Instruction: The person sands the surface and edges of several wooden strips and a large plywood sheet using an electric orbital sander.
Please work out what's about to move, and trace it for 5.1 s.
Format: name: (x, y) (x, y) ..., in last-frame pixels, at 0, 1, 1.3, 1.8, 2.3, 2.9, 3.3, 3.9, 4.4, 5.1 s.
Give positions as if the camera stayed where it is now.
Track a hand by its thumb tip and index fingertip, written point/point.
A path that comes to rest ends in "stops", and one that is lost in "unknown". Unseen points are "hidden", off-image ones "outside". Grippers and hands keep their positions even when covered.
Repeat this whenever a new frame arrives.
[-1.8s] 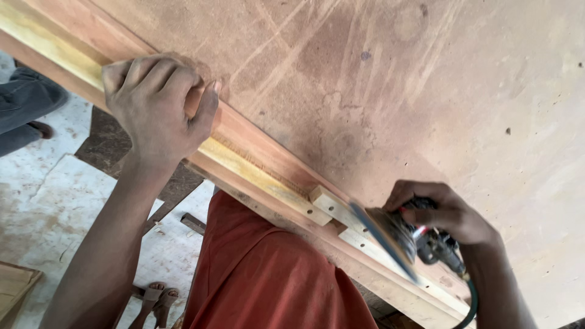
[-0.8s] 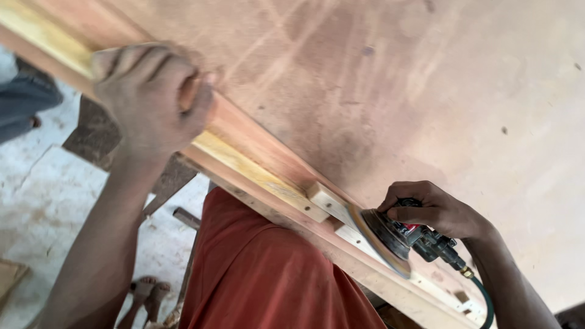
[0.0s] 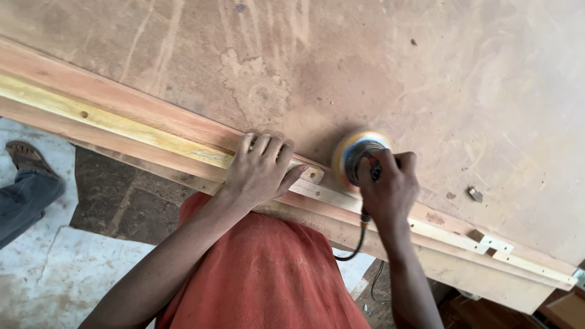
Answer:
orbital sander with round pad and hose: (364, 161) (362, 163) (369, 171) (354, 166) (348, 163) (342, 161) (349, 168) (369, 176) (388, 183) (377, 182)
left hand: (303, 171)/(286, 146) (311, 165)/(286, 148) (305, 163)/(285, 156) (300, 164)/(280, 161) (296, 161)/(277, 157) (295, 162)/(277, 158) (294, 162)/(278, 157) (296, 161)/(281, 155) (299, 162)/(283, 154) (303, 166)/(285, 160)
right hand: (366, 160)/(375, 159) (359, 166)/(364, 163) (366, 174)/(371, 172) (348, 169)/(355, 168) (341, 165)/(345, 163) (335, 164)/(340, 166) (343, 169)/(345, 169) (365, 176)/(377, 175) (391, 184)/(401, 183) (380, 181)/(392, 181)

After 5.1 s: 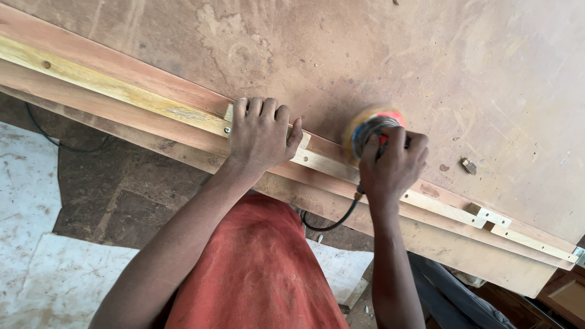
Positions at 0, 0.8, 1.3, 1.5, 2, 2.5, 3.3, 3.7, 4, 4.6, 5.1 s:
orbital sander with round pad and hose: (377, 138) (434, 171) (463, 178) (453, 173) (442, 173) (448, 175) (448, 174) (456, 177) (450, 174) (430, 161) (396, 146)
left hand: (298, 120)/(279, 117) (344, 154)/(316, 135) (315, 144)/(291, 128) (316, 141)/(294, 126) (324, 142)/(303, 127) (325, 141)/(305, 126) (333, 141)/(314, 132) (334, 141)/(314, 131) (335, 140)/(315, 131) (343, 139)/(317, 134) (350, 162)/(324, 107)
right hand: (380, 136)/(392, 134) (434, 171)/(441, 173) (464, 180)/(471, 181) (450, 178)/(460, 177) (448, 174)/(455, 176) (455, 176)/(461, 179) (452, 176)/(457, 175) (462, 180)/(466, 179) (457, 175)/(463, 176) (434, 164)/(441, 162) (398, 148)/(404, 145)

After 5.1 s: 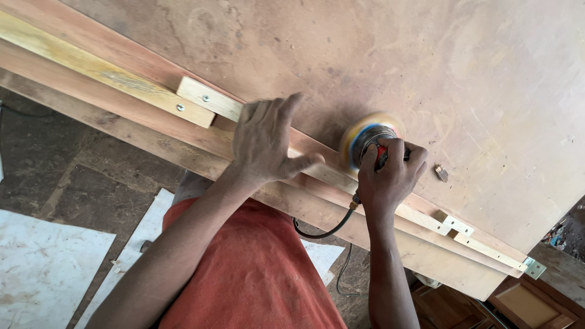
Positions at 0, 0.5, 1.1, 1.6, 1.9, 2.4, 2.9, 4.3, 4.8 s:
orbital sander with round pad and hose: (373, 145) (334, 123) (345, 131) (441, 186) (470, 193) (475, 189) (470, 181) (414, 160) (384, 139)
left hand: (319, 157)/(297, 90) (293, 158)/(285, 78) (291, 128)/(291, 79) (310, 112)/(281, 118) (311, 109)/(290, 120) (319, 101)/(305, 117) (311, 96)/(292, 113) (337, 108)/(304, 105) (360, 141)/(334, 98)
right hand: (375, 148)/(382, 145) (335, 125)/(347, 121) (342, 135)/(350, 128) (441, 187)/(451, 188) (473, 196)/(482, 197) (476, 193)/(485, 192) (473, 186)/(482, 186) (414, 166)/(424, 161) (383, 145)/(393, 135)

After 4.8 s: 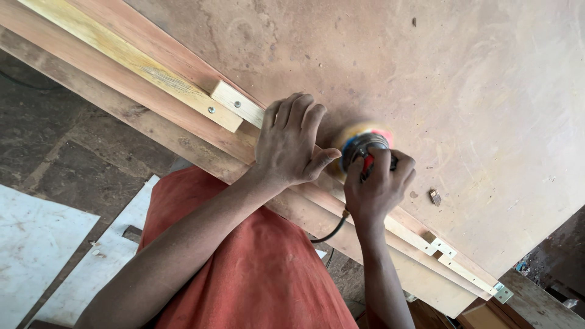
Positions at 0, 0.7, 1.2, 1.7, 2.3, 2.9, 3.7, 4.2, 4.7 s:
orbital sander with round pad and hose: (365, 154) (383, 167) (432, 211) (416, 209) (484, 270) (462, 253) (447, 238) (465, 243) (476, 237)
left hand: (337, 153)/(318, 107) (321, 134)/(308, 96) (272, 120)/(256, 98) (368, 234)/(367, 214) (393, 258)/(388, 243) (393, 250)/(385, 238) (400, 248)/(391, 237) (432, 240)/(422, 230) (451, 225)/(433, 220)
right hand: (364, 159)/(374, 151) (380, 178)/(392, 170) (426, 215)/(434, 217) (408, 213)/(415, 210) (482, 276)/(490, 277) (459, 253)/(466, 254) (445, 237)/(452, 240) (465, 240)/(464, 242) (474, 237)/(476, 236)

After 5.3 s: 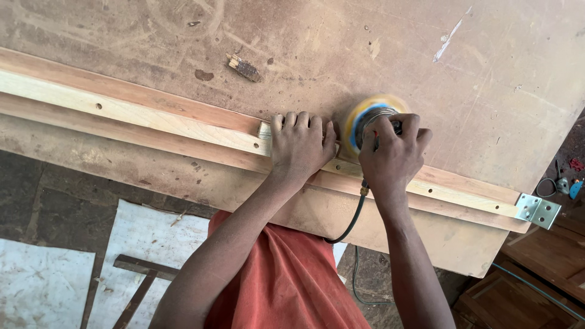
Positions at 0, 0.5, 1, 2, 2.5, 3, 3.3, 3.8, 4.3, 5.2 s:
orbital sander with round pad and hose: (378, 128) (378, 124) (365, 119) (370, 132) (334, 125) (381, 135) (439, 149) (442, 149) (408, 141) (374, 125)
left hand: (327, 124)/(313, 130) (315, 119)/(303, 127) (308, 117)/(295, 124) (270, 120)/(256, 133) (274, 119)/(257, 132) (275, 121)/(261, 131) (293, 120)/(284, 126) (330, 121)/(318, 126) (334, 120)/(328, 125) (332, 119)/(326, 129)
right hand: (375, 132)/(376, 130) (375, 129)/(379, 125) (362, 124)/(363, 122) (355, 135)/(363, 129) (311, 140)/(319, 123) (369, 141)/(372, 133) (433, 148)/(439, 145) (438, 151)/(441, 150) (404, 145)/(408, 141) (367, 132)/(368, 128)

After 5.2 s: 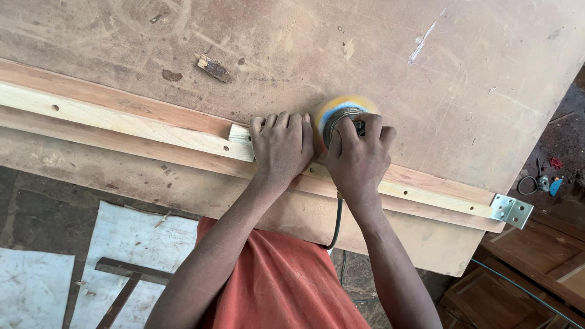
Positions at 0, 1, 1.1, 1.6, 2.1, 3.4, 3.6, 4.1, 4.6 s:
orbital sander with round pad and hose: (346, 127) (386, 140) (388, 140) (398, 140) (405, 140) (426, 145) (427, 144) (433, 146) (443, 146)
left hand: (304, 119)/(298, 130) (305, 118)/(299, 123) (305, 118)/(299, 122) (293, 113)/(288, 120) (273, 108)/(267, 116) (210, 100)/(212, 112) (194, 100)/(197, 108) (182, 100)/(185, 108) (178, 98)/(184, 108)
right hand: (340, 134)/(341, 130) (383, 144)/(385, 139) (387, 144)/(389, 140) (400, 142)/(402, 141) (408, 140)/(411, 138) (434, 145)/(440, 146) (436, 148)/(441, 146) (445, 149)/(447, 148) (453, 150)/(455, 151)

